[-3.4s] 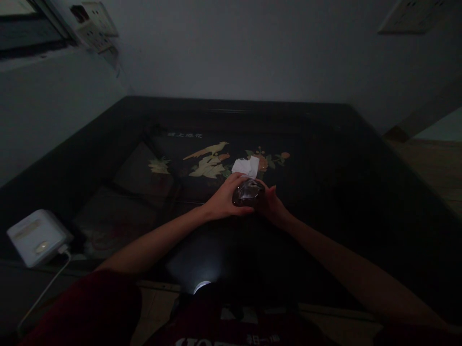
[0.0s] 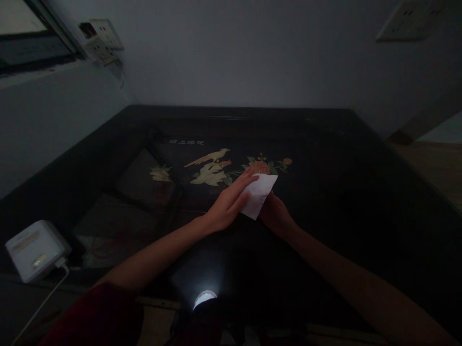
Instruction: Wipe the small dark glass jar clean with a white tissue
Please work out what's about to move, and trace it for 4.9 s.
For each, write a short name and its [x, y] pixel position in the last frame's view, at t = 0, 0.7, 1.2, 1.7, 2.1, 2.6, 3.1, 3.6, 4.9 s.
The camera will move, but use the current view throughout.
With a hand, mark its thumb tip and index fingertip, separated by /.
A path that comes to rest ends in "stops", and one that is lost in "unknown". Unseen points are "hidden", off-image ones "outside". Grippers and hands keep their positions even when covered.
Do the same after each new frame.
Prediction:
white tissue: [258, 193] [263, 188] [267, 184] [268, 188] [269, 190] [269, 185] [255, 179] [264, 184] [270, 189]
left hand: [250, 193]/[261, 177] [265, 199]/[266, 180] [262, 191]/[270, 166] [264, 187]/[272, 177] [264, 190]/[271, 180] [263, 186]/[271, 172] [248, 172]/[259, 171] [259, 181]/[267, 175] [262, 186]/[271, 180]
right hand: [265, 190]/[256, 187] [265, 191]/[256, 189] [265, 189]/[259, 184] [261, 191]/[255, 189] [259, 196]/[255, 191] [257, 198]/[256, 194] [264, 196]/[255, 187] [257, 199]/[255, 195] [253, 201]/[254, 201]

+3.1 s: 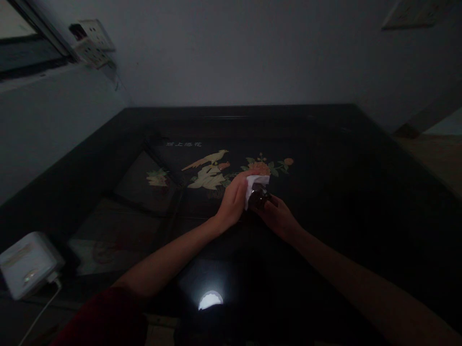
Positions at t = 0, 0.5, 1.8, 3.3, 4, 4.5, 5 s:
white tissue: [254, 185] [264, 190] [270, 196] [267, 198] [256, 184] [268, 195] [251, 176]
left hand: [246, 178]/[258, 175] [257, 187]/[266, 180] [262, 192]/[271, 185] [260, 196]/[269, 192] [248, 177]/[258, 181] [259, 192]/[269, 190] [245, 174]/[252, 183]
right hand: [264, 203]/[255, 192] [257, 207]/[254, 200] [253, 208]/[253, 206] [255, 206]/[252, 210] [262, 205]/[250, 196] [253, 207]/[251, 208] [261, 206]/[249, 196]

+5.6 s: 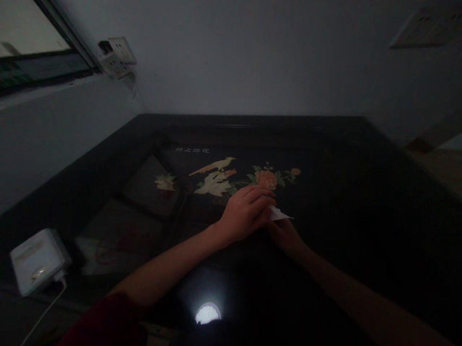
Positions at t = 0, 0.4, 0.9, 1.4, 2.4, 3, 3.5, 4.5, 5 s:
white tissue: [278, 213] [258, 188] [267, 201] [273, 207] [280, 219] [257, 187] [279, 216] [261, 194] [278, 213]
left hand: [268, 207]/[276, 206] [252, 185]/[261, 193] [258, 193]/[270, 197] [264, 198]/[274, 203] [274, 212]/[280, 211] [250, 185]/[260, 194] [272, 211]/[279, 209] [252, 187]/[264, 196] [270, 206]/[279, 207]
right hand: [257, 219]/[259, 220] [266, 218]/[254, 206] [262, 219]/[256, 212] [260, 217]/[257, 215] [260, 220]/[261, 221] [269, 218]/[254, 210] [259, 220]/[260, 219] [265, 221]/[254, 210] [259, 217]/[260, 220]

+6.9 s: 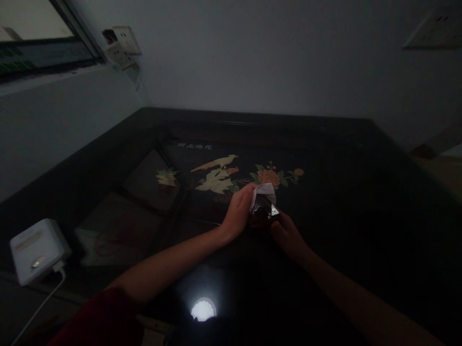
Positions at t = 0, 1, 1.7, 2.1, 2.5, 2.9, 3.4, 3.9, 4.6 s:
white tissue: [263, 191] [261, 187] [283, 215] [268, 194] [262, 188] [284, 215] [272, 198] [268, 194] [281, 210]
left hand: [254, 185]/[265, 196] [256, 185]/[264, 193] [275, 207]/[280, 208] [260, 186]/[262, 201] [255, 187]/[261, 198] [276, 207]/[279, 208] [263, 188]/[268, 201] [259, 185]/[265, 199] [273, 202]/[278, 207]
right hand: [271, 220]/[255, 210] [269, 219]/[255, 208] [262, 218]/[263, 222] [268, 221]/[255, 207] [269, 221]/[254, 208] [262, 217]/[263, 218] [266, 219]/[256, 210] [268, 222]/[255, 210] [261, 217]/[261, 221]

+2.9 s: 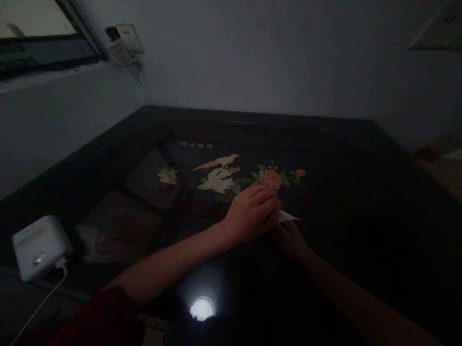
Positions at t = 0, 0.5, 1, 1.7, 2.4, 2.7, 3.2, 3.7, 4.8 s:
white tissue: [286, 216] [274, 199] [270, 194] [283, 211] [269, 195] [278, 209] [281, 213] [269, 194] hidden
left hand: [278, 208]/[281, 209] [265, 189]/[270, 202] [261, 186]/[267, 200] [275, 203]/[280, 208] [262, 186]/[265, 200] [270, 198]/[277, 206] [275, 204]/[281, 210] [261, 188]/[263, 198] unknown
right hand: [264, 218]/[265, 219] [267, 219]/[257, 210] [270, 223]/[257, 210] [263, 218]/[263, 221] [270, 223]/[256, 207] [267, 221]/[262, 220] [263, 218]/[263, 220] [269, 223]/[255, 210] [276, 212]/[270, 200]

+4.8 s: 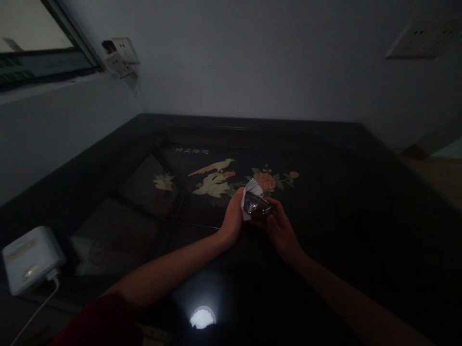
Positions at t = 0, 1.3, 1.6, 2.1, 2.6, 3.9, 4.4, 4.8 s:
small dark glass jar: [257, 206] [266, 211] [265, 208] [266, 215] hidden hidden [259, 211] [262, 212]
white tissue: hidden [264, 199] [260, 194] [264, 201] [275, 215] [273, 212] [254, 191] [258, 196]
right hand: [268, 213]/[263, 202] [271, 214]/[257, 209] [269, 217]/[260, 202] [269, 218]/[260, 203] [258, 221]/[255, 218] [259, 222]/[259, 214] [263, 225]/[258, 206] [264, 225]/[258, 206]

